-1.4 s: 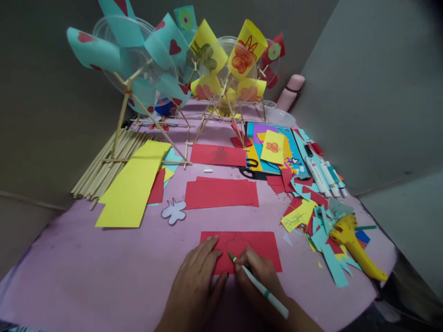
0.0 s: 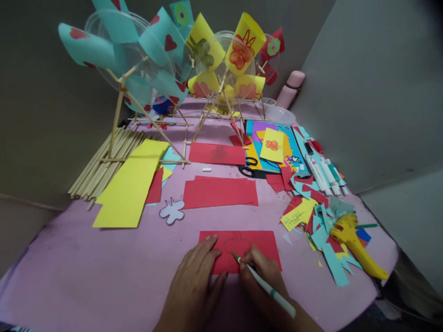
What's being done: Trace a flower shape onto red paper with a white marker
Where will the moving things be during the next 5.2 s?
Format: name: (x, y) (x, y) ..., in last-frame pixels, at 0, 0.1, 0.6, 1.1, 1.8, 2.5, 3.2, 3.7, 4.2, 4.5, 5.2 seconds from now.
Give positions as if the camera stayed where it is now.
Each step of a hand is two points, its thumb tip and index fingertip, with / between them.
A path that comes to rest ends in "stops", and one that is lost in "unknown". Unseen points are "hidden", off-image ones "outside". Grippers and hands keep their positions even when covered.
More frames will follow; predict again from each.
white marker with green tip and band: (264, 285) (264, 285) (265, 286) (265, 286) (263, 287) (262, 290) (273, 294) (276, 300) (273, 302) (268, 301) (263, 299)
right hand: (246, 263)/(243, 270) (246, 263)/(243, 270) (247, 261)/(245, 271) (247, 262)/(246, 272) (245, 264)/(243, 275) (243, 269)/(242, 277) (250, 273)/(249, 281) (253, 276)/(251, 286) (251, 277)/(247, 287) (245, 281)/(242, 287) (242, 276)/(240, 280)

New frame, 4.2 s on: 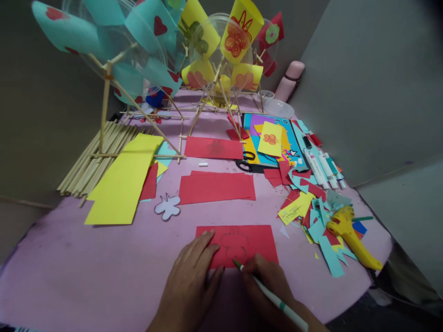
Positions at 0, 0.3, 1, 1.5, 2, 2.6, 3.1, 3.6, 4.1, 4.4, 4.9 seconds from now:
white marker with green tip and band: (269, 294) (264, 294) (260, 291) (261, 292) (264, 294) (267, 295) (269, 292) (284, 287) (271, 293) (270, 293) (275, 295)
left hand: (215, 265)/(218, 248) (216, 265)/(218, 248) (215, 265)/(217, 249) (216, 265)/(217, 249) (216, 265)/(217, 248) (217, 265)/(217, 247) (216, 264)/(217, 247) (215, 265)/(227, 249) stops
right hand: (247, 271)/(244, 281) (242, 275)/(238, 281) (238, 270)/(236, 274) (241, 270)/(237, 274) (244, 272)/(240, 281) (246, 274)/(240, 279) (248, 272)/(244, 278) (257, 266)/(257, 276) (249, 269)/(247, 276) (247, 272)/(246, 279) (253, 273)/(249, 279)

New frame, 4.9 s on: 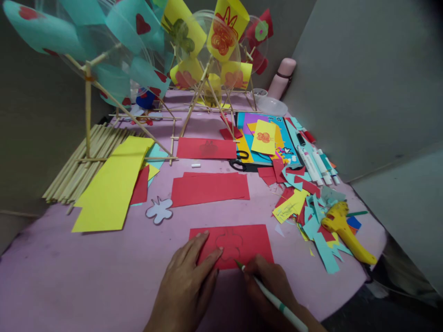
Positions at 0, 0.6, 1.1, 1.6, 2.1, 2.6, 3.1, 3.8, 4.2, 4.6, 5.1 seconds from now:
white marker with green tip and band: (271, 296) (274, 294) (279, 292) (271, 283) (268, 283) (271, 281) (272, 279) (265, 277) (253, 283) (261, 270) (260, 255)
left hand: (211, 268)/(221, 251) (211, 268)/(221, 250) (211, 268)/(221, 249) (206, 270)/(229, 257) (207, 270)/(229, 256) (206, 269)/(228, 257) (206, 269)/(229, 256) (211, 266)/(210, 246) (207, 267)/(208, 248) (208, 267)/(212, 245) (208, 263)/(221, 240)
right hand: (248, 274)/(244, 280) (252, 269)/(249, 278) (254, 268)/(255, 275) (253, 258)/(250, 267) (250, 259)/(247, 267) (252, 257)/(250, 264) (253, 254)/(252, 262) (246, 254)/(243, 263) (236, 263)/(232, 269) (243, 248)/(240, 258) (243, 238)/(242, 244)

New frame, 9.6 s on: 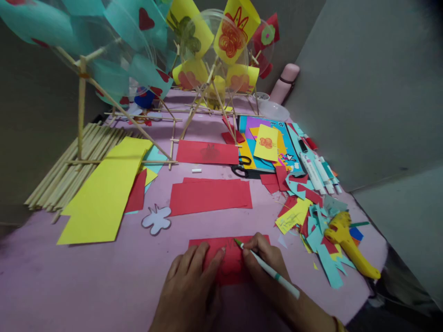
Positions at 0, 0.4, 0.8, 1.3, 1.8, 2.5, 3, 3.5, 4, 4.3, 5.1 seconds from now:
white marker with green tip and band: (267, 267) (266, 268) (268, 272) (269, 274) (284, 275) (271, 280) (269, 279) (272, 279) (275, 277) (278, 277) (281, 278)
right hand: (245, 251)/(247, 256) (246, 252)/(248, 258) (246, 256)/(248, 263) (247, 257)/(249, 265) (258, 255)/(261, 264) (251, 259)/(251, 269) (248, 257)/(249, 267) (251, 257)/(250, 267) (254, 258)/(255, 266) (254, 258)/(257, 266) (258, 263)/(261, 271)

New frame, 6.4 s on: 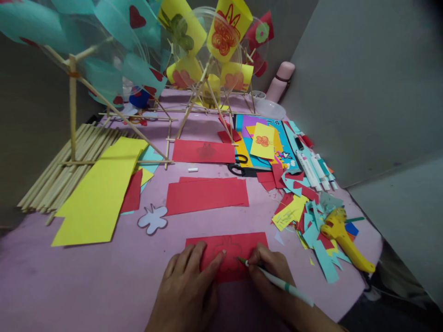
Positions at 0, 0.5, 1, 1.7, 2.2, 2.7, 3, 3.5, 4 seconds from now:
white marker with green tip and band: (276, 281) (272, 281) (282, 270) (275, 282) (256, 264) (254, 264) stops
right hand: (252, 265)/(258, 276) (248, 265)/(254, 276) (256, 256)/(261, 265) (252, 268)/(256, 276) (238, 251)/(238, 256) (236, 249)/(235, 255) stops

